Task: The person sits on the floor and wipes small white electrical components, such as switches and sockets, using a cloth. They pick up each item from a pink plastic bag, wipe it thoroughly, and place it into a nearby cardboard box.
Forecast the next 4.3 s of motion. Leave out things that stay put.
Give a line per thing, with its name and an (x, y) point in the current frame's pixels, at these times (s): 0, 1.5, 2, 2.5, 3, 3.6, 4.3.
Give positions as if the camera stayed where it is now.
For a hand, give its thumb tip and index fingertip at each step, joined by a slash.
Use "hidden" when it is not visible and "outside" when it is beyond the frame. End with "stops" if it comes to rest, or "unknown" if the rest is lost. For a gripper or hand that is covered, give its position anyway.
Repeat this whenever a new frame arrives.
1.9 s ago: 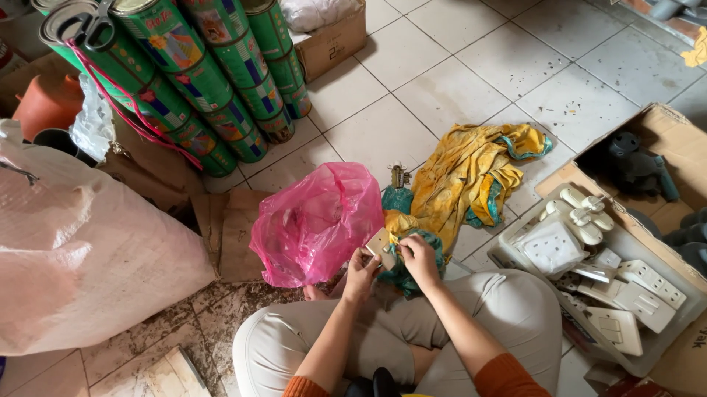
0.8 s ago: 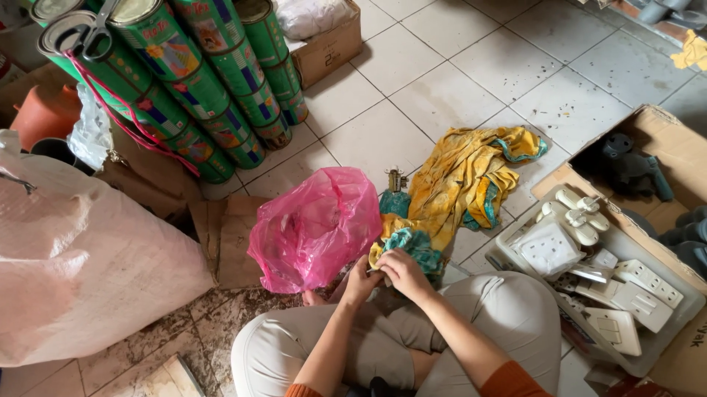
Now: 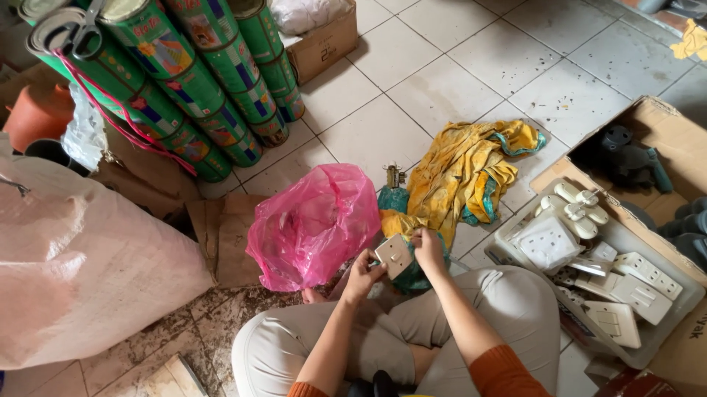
white square light switch: (393, 255) (388, 266) (381, 261) (383, 263) (369, 244) (381, 252) (368, 256)
left hand: (386, 264)/(382, 260) (385, 269)/(365, 248) (381, 258)/(376, 252) (382, 264)/(377, 257) (364, 251)/(359, 248) (376, 255)/(371, 246) (367, 245)/(361, 234)
right hand: (413, 237)/(416, 235) (397, 246)/(396, 244) (391, 250)/(383, 243) (393, 252)/(385, 250) (375, 269)/(371, 267) (388, 250)/(395, 241) (406, 240)/(406, 237)

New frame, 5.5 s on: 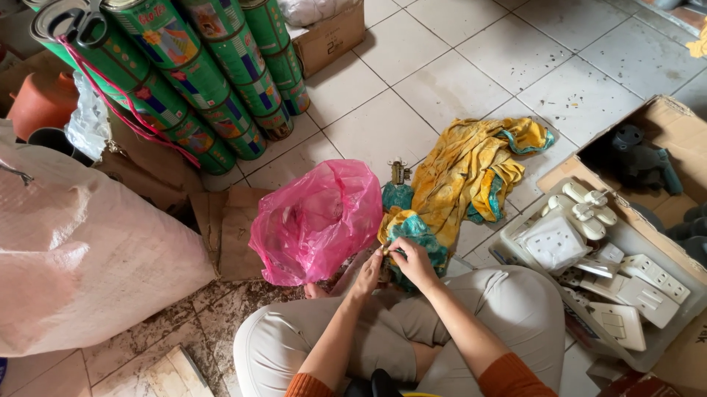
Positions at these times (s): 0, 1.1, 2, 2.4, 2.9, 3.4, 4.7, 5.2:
white square light switch: (383, 259) (377, 257) (372, 254) (374, 258) (374, 257) (381, 257) (371, 255) (362, 253)
left hand: (381, 248)/(388, 243) (360, 241)/(378, 238) (349, 242)/(372, 241) (350, 242)/(370, 247) (352, 242)/(367, 245) (362, 241)/(377, 241) (357, 246)/(364, 238) (343, 241)/(356, 243)
right hand: (389, 253)/(389, 250) (400, 248)/(391, 247) (395, 250)/(389, 245) (395, 258)/(387, 255) (388, 256)/(385, 249) (393, 255)/(393, 247) (386, 271)/(385, 260) (380, 271)/(376, 266)

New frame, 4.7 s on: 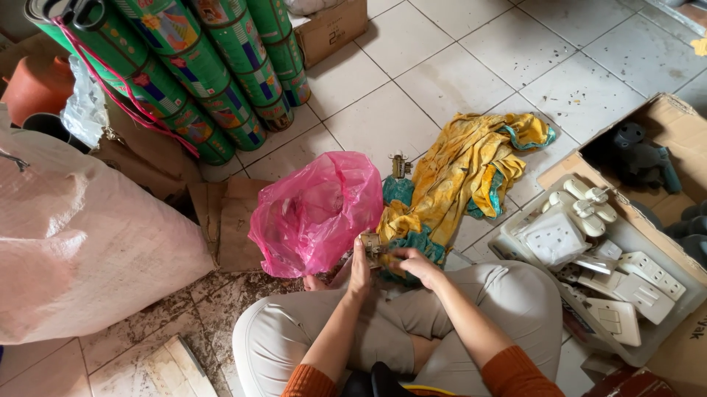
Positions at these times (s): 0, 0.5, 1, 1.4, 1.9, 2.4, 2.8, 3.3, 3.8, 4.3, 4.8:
left hand: (357, 240)/(364, 231) (343, 235)/(356, 236) (345, 235)/(360, 232) (355, 232)/(362, 238) (361, 234)/(368, 246) (353, 236)/(364, 246) (354, 228)/(365, 232) (359, 237)/(364, 223) (368, 243)/(375, 231) (365, 242)/(372, 230) (356, 239)/(360, 236)
right hand: (385, 265)/(384, 254) (379, 265)/(375, 260) (390, 243)/(388, 241) (382, 257)/(378, 249) (386, 266)/(385, 266) (385, 277)/(386, 279) (382, 247)/(380, 236) (377, 260)/(374, 250) (382, 252)/(379, 242) (381, 254)/(376, 249) (384, 260)/(378, 257)

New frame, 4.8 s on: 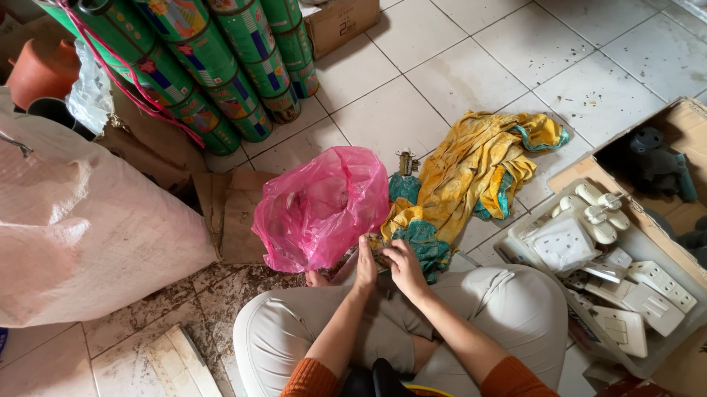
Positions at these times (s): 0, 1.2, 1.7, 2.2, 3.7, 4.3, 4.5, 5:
white square light switch: (374, 250) (369, 256) (369, 254) (369, 243) (361, 247) (362, 242) (363, 243) (356, 245)
left hand: (362, 236)/(366, 232) (352, 243)/(355, 237) (352, 247)/(359, 239) (364, 232)/(363, 223) (346, 231)/(347, 231) (342, 233)/(353, 228) (343, 234)/(354, 229) (339, 239)/(345, 234)
right hand: (390, 258)/(384, 254) (373, 266)/(372, 260) (381, 266)/(375, 265) (419, 231)/(409, 223) (390, 258)/(384, 251) (376, 255)/(377, 251) (379, 256)/(378, 251) (368, 272)/(363, 257)

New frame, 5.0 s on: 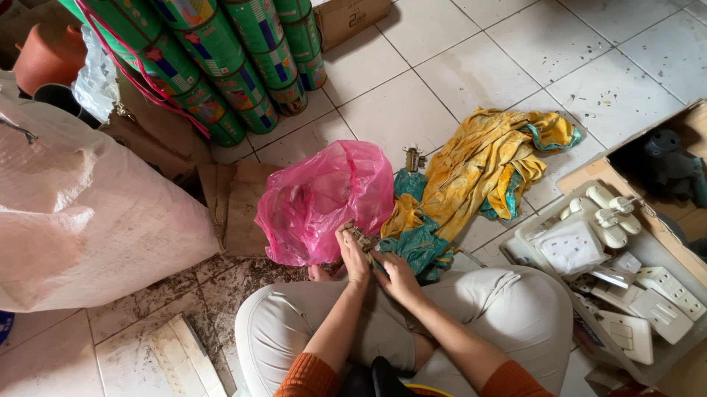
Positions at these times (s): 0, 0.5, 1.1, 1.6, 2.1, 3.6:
white square light switch: (361, 241) (360, 243) (373, 242) (377, 247) (387, 253) (421, 214)
left hand: (344, 234)/(351, 230) (347, 233)/(354, 229) (353, 225)/(369, 216) (363, 221)/(378, 224) (377, 231)/(393, 236) (415, 269)/(411, 241)
right hand: (373, 269)/(368, 253) (371, 266)/(367, 262) (387, 250)/(391, 248) (390, 252)/(392, 247) (401, 240)/(400, 237) (433, 214)/(433, 212)

